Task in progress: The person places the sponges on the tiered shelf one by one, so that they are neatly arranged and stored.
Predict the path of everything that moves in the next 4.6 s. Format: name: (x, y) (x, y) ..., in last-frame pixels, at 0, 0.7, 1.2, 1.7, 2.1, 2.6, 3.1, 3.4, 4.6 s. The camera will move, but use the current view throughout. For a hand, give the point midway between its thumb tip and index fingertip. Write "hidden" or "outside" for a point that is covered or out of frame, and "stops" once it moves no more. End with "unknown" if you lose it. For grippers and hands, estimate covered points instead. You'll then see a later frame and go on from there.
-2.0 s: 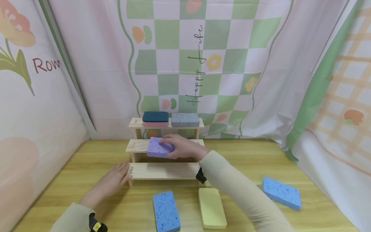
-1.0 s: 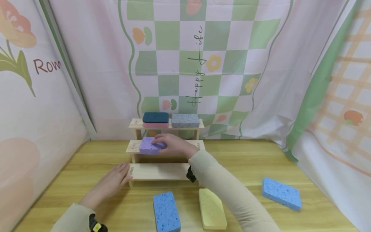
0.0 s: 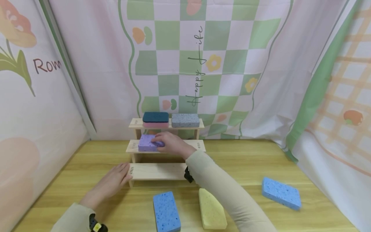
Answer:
right hand: (162, 145) (162, 145) (167, 144) (182, 145) (198, 146) (221, 148) (240, 153) (250, 154) (276, 186)

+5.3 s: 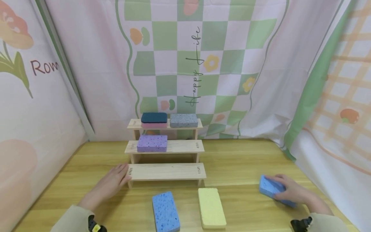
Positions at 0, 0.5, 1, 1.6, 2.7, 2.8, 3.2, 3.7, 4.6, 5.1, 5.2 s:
blue sponge: (278, 191) (271, 179) (262, 169) (249, 160) (226, 151) (224, 150) (212, 148) (201, 146) (187, 144) stops
right hand: (275, 186) (274, 177) (266, 169) (254, 160) (231, 152) (229, 151) (218, 149) (206, 147) (190, 145) stops

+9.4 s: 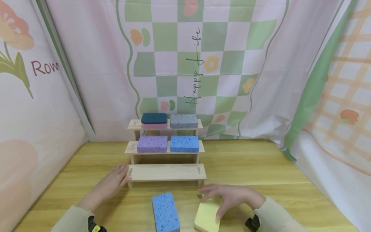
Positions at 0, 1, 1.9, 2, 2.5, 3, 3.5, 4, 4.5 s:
yellow sponge: (209, 213) (208, 215) (207, 214) (206, 213) (197, 205) (182, 193) (171, 182) (162, 176) (155, 173)
right hand: (216, 209) (220, 208) (220, 207) (219, 205) (211, 196) (196, 186) (184, 179) (174, 174) (168, 172)

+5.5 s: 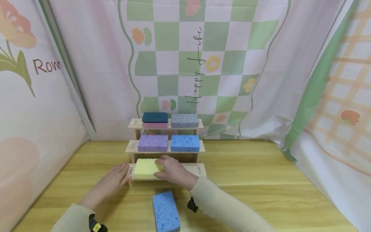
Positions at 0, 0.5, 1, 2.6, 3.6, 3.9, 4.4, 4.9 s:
blue sponge: (166, 212) (166, 212) (166, 212) (166, 212) (167, 213) (168, 213) (173, 214) (176, 213)
right hand: (162, 168) (162, 168) (165, 167) (174, 207) (167, 212) (167, 213) (173, 211) (181, 209)

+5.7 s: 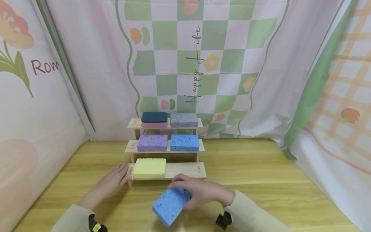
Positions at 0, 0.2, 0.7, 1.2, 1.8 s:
blue sponge: (172, 205) (174, 198) (180, 182) (183, 175) (186, 171)
right hand: (183, 198) (185, 191) (192, 177) (195, 172) (197, 170)

